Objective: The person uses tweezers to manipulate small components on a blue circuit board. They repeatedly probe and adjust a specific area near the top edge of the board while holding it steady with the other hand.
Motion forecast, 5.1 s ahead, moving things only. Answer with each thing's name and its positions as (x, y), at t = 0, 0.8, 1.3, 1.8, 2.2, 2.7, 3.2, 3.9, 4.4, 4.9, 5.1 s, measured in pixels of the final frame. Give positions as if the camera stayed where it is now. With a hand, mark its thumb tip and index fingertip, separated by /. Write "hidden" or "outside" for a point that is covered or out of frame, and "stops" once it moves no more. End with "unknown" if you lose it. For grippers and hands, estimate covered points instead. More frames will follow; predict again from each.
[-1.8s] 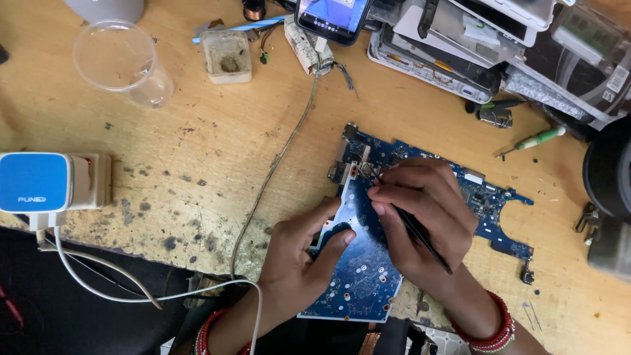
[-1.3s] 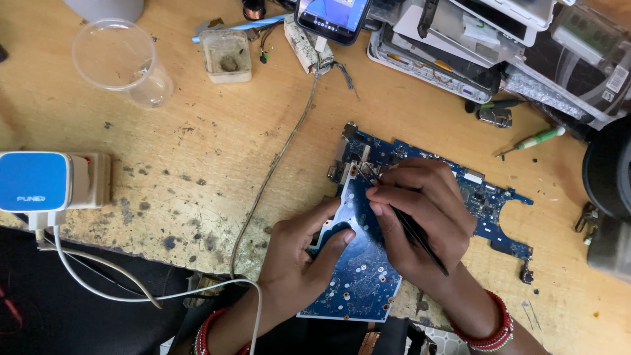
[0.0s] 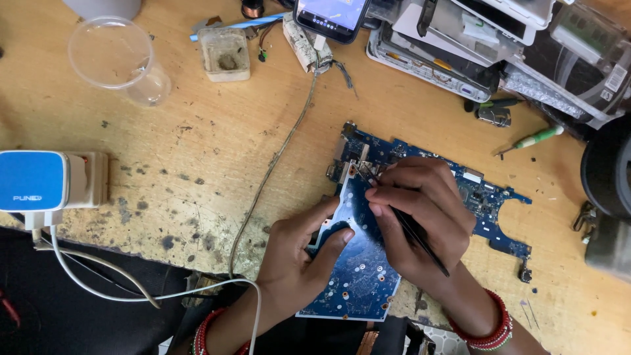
black tweezers: (403, 219) (404, 218) (405, 217) (404, 218) (404, 217) (418, 208) (427, 198) (422, 209) (431, 195) (426, 201) (425, 201)
right hand: (373, 200)/(368, 196) (372, 201)/(368, 195) (374, 200)/(368, 194) (374, 199)/(369, 195) (375, 198)/(368, 196) (386, 188)/(391, 180) (392, 183)/(395, 175) (385, 192)/(388, 186) (403, 187)/(405, 179) (389, 184)/(390, 177) (389, 186)/(389, 180)

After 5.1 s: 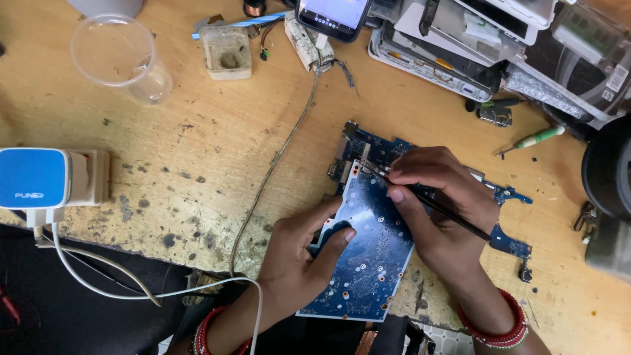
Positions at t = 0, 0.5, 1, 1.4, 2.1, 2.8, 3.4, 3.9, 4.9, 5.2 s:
black tweezers: (427, 200) (426, 200) (427, 201) (424, 202) (439, 209) (439, 214) (438, 213) (443, 219) (459, 235) (460, 234)
left hand: (351, 236)/(344, 196) (351, 235)/(345, 197) (351, 236)/(344, 196) (351, 236)/(345, 198) (351, 236)/(344, 197) (350, 236)/(343, 196) (350, 235)/(343, 195) (349, 239)/(343, 197) (357, 241)/(362, 206) (356, 240)/(357, 204)
right hand: (391, 184)/(391, 179) (392, 185)/(392, 178) (390, 185)/(392, 178) (388, 185)/(390, 179) (404, 191)/(405, 187) (398, 189)/(399, 190) (396, 189)/(397, 191) (403, 191)/(404, 195) (422, 209)/(422, 210) (422, 207)/(421, 210)

